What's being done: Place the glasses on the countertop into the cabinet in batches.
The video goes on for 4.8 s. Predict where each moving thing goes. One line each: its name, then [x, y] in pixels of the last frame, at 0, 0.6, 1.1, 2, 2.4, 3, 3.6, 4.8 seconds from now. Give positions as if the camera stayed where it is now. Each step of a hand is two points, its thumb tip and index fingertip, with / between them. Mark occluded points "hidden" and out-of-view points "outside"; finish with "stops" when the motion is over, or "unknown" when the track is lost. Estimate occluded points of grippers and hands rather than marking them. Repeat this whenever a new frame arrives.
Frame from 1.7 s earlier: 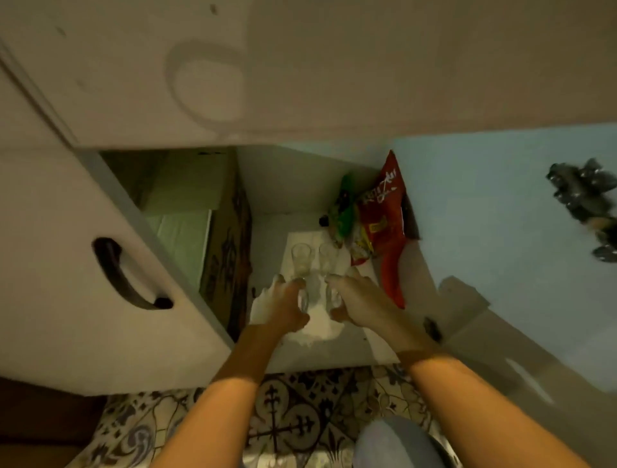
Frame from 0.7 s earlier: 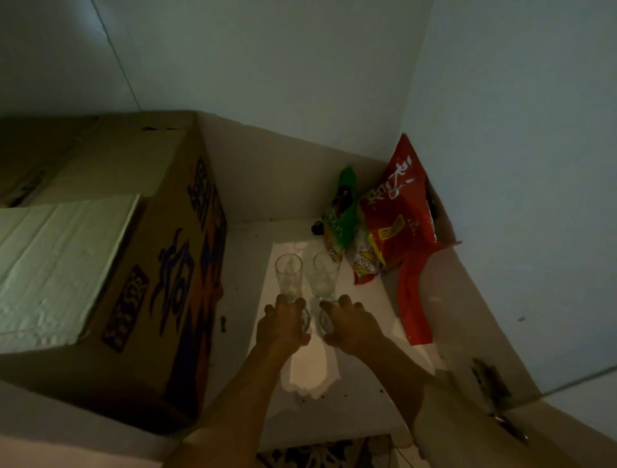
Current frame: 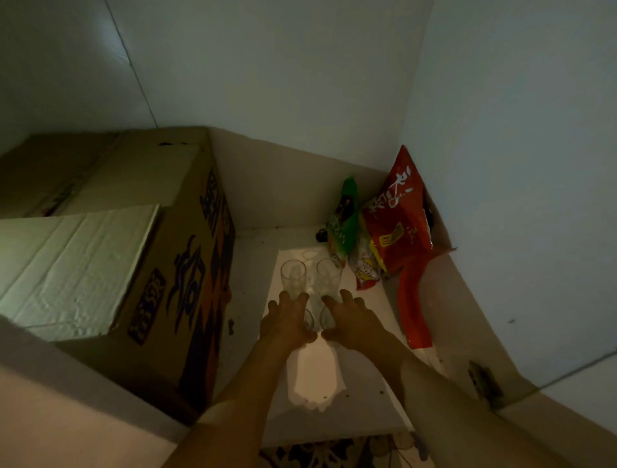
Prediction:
left hand: [316, 334]/[306, 295] [294, 351]/[290, 301] unknown
right hand: [322, 332]/[325, 295] [369, 364]/[353, 300] unknown

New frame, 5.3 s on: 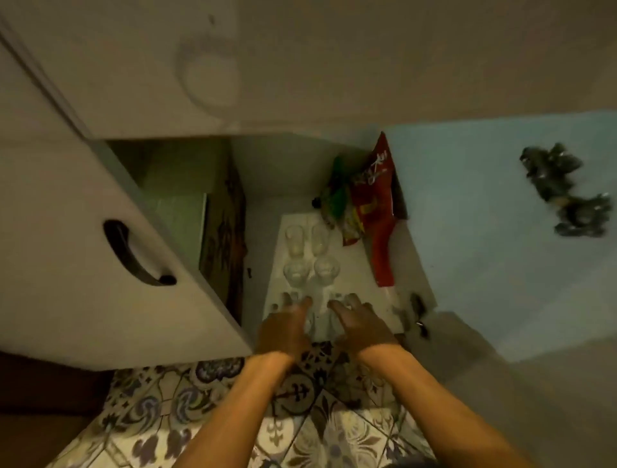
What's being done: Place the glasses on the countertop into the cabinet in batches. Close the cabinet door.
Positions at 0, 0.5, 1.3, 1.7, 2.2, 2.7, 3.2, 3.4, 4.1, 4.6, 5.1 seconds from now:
white cabinet door: [545, 338] [545, 338] [545, 338] [545, 338] [545, 338] [545, 338] [545, 338] [545, 338] [545, 338] [545, 338] outside
left hand: [312, 330]/[313, 299] [310, 324]/[310, 299] [310, 321]/[309, 294] [310, 323]/[308, 295] [317, 310]/[307, 284] [315, 324]/[307, 305] [344, 178]/[293, 144] unknown
right hand: [337, 332]/[330, 300] [333, 319]/[328, 293] [330, 319]/[324, 293] [328, 320]/[323, 293] [324, 310]/[327, 286] [331, 322]/[331, 293] unknown

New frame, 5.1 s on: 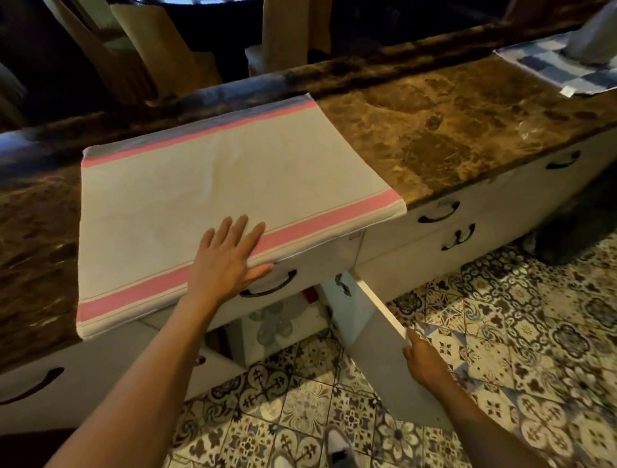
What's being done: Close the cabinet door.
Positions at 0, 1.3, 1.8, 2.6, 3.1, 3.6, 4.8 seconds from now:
white cabinet door: [386, 352] [342, 379] [313, 365] [290, 339] [277, 333] [279, 325] [285, 317]
left hand: [271, 261]/[257, 224] [228, 278]/[213, 239] [163, 302]/[145, 261] [140, 310]/[120, 265] stops
right hand: [407, 349]/[407, 336] [347, 401]/[346, 394] [294, 396]/[300, 388] [230, 377]/[255, 364] [210, 380]/[243, 354] [204, 363]/[238, 342] [203, 341]/[222, 335]

